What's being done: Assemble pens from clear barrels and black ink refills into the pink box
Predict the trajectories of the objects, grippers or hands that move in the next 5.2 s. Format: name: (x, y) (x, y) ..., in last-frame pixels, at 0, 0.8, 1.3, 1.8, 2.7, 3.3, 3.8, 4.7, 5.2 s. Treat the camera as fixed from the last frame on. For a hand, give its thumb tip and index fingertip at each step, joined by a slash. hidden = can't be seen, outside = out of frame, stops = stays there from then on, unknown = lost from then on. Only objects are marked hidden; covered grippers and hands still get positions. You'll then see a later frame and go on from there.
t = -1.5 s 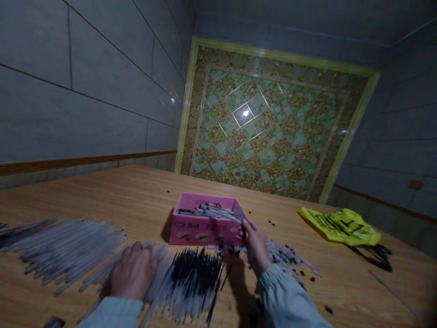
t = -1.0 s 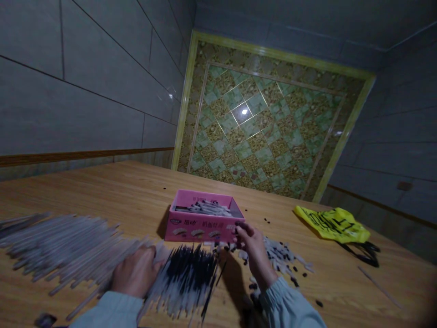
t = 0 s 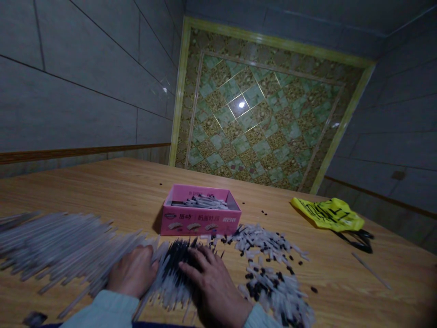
clear pen barrel: hidden (157, 245) (163, 242) (176, 242) (188, 257) (191, 256) (189, 258) (191, 263) (191, 264)
black ink refill: hidden (213, 257) (212, 246) (226, 235) (210, 250) hidden hidden hidden hidden
small pen tip: hidden hidden hidden hidden hidden hidden (224, 258) (212, 261) (210, 264)
left hand: (154, 259)/(151, 262) (159, 250)/(157, 255) (168, 247)/(170, 242) (175, 248)/(185, 238) (186, 262)/(198, 250) (189, 261)/(199, 249) (188, 263)/(199, 252) (185, 267)/(199, 258) (185, 267)/(201, 261)
right hand: (197, 295)/(182, 265) (216, 263)/(210, 264) (239, 247)/(235, 246) (253, 236)/(250, 235) (232, 246)/(227, 243) (254, 269)/(249, 266) (229, 259)/(228, 259) (214, 264)/(213, 259) (212, 262)/(212, 269)

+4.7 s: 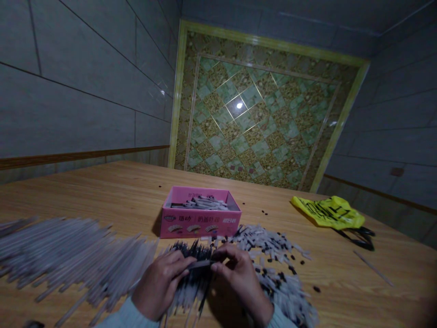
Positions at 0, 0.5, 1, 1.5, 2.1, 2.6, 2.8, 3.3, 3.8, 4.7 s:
clear pen barrel: (191, 265) (191, 266) (190, 266) (190, 265) (187, 261) (173, 248) (172, 249) (175, 253) (171, 249) (173, 252)
left hand: (185, 269)/(200, 260) (185, 269)/(202, 263) (184, 268)/(199, 262) (184, 267)/(199, 263) (185, 264)/(196, 257) (179, 250)/(184, 240) (180, 251)/(184, 241) (180, 247)/(179, 247) (180, 247)/(175, 247) (182, 248)/(174, 247)
right hand: (215, 265)/(214, 261) (212, 264)/(213, 271) (213, 262)/(214, 276) (210, 264)/(214, 274) (214, 265)/(215, 278) (227, 271)/(222, 271) (253, 258)/(249, 258) (251, 265)/(246, 264) (208, 268)/(205, 253) (211, 263)/(214, 262)

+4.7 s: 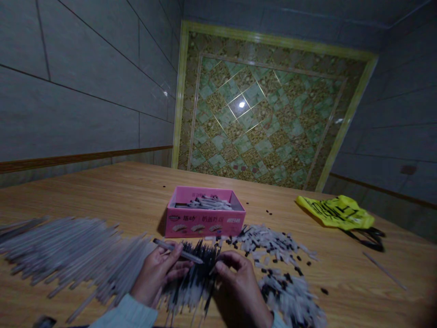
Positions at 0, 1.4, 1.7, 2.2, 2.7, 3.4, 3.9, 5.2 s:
clear pen barrel: (178, 251) (184, 259) (184, 261) (184, 262) (183, 256) (184, 262) (184, 263) (211, 200)
translucent pen cap: (214, 268) (207, 271) (206, 271) (206, 273) (207, 266) (205, 273) (205, 276) hidden
left hand: (187, 247)/(179, 247) (192, 255)/(182, 257) (196, 259)/(184, 259) (196, 261)/(184, 259) (190, 252)/(181, 253) (193, 259)/(184, 260) (194, 261)/(186, 260) (163, 239)/(164, 241)
right hand: (216, 263)/(219, 262) (209, 273)/(208, 280) (208, 273)/(210, 283) (212, 277)/(216, 282) (208, 270)/(208, 265) (209, 274)/(210, 283) (209, 274)/(215, 288) (223, 200)/(224, 205)

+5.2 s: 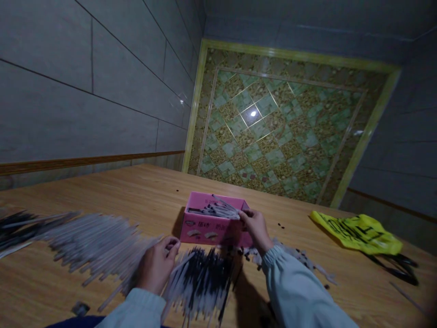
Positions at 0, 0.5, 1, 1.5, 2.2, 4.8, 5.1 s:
clear pen barrel: hidden hidden (183, 246) (190, 249) (194, 247) (206, 264) (208, 269)
left hand: (181, 243)/(181, 245) (177, 259)/(178, 261) (186, 249)/(189, 245) (193, 254)/(197, 247) (196, 253)/(198, 245) (208, 268)/(205, 259) (213, 272)/(206, 264)
right hand: (238, 209)/(238, 215) (247, 250)/(244, 244) (277, 307)/(272, 304) (260, 313)/(259, 306) (232, 305)/(223, 290) unknown

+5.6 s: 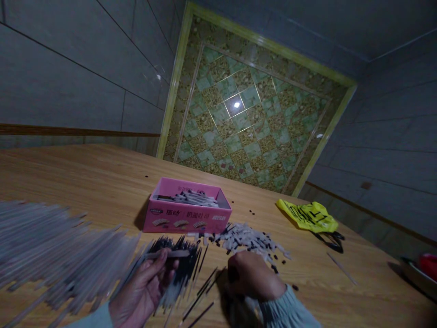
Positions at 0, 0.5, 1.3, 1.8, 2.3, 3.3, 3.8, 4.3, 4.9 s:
left hand: (167, 260)/(167, 251) (170, 262)/(168, 253) (172, 264)/(168, 254) (171, 263)/(169, 254) (175, 259)/(170, 252) (175, 258)/(170, 253) (177, 260)/(171, 257) (178, 258)/(174, 258) (180, 258)/(175, 256)
right hand: (235, 282)/(233, 278) (221, 262)/(222, 267) (218, 257)/(217, 260) (229, 288)/(228, 284) (199, 262)/(199, 260) (200, 265)/(202, 263) (200, 265)/(200, 264) (198, 265)/(198, 264) (199, 262)/(200, 278)

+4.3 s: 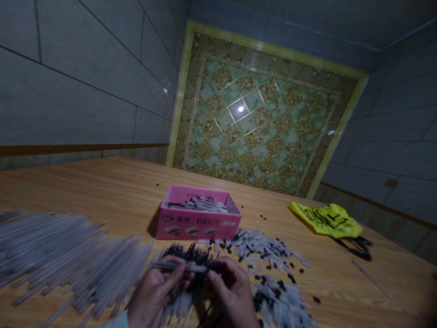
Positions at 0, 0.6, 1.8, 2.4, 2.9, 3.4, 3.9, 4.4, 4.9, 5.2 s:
clear pen barrel: (180, 267) (180, 268) (180, 268) (181, 265) (184, 266) (188, 267) (192, 273) (195, 276) stops
translucent pen cap: hidden hidden hidden hidden hidden (223, 248) (224, 250) (218, 258) (216, 264) (215, 266)
left hand: (189, 265)/(186, 265) (191, 266)/(187, 264) (189, 264)/(184, 263) (185, 263)/(190, 256) (188, 266)/(195, 264) (189, 267)/(194, 265) (194, 274)/(200, 268) (194, 277)/(202, 271) (199, 281)/(200, 297) (199, 281)/(201, 292)
right hand: (209, 272)/(209, 272) (210, 270)/(212, 286) (206, 272)/(208, 284) (256, 262)/(249, 260) (225, 271)/(218, 270) (228, 260)/(219, 252) (229, 247)/(228, 247) (221, 257)/(220, 250) (219, 262)/(214, 265) (218, 263)/(214, 270)

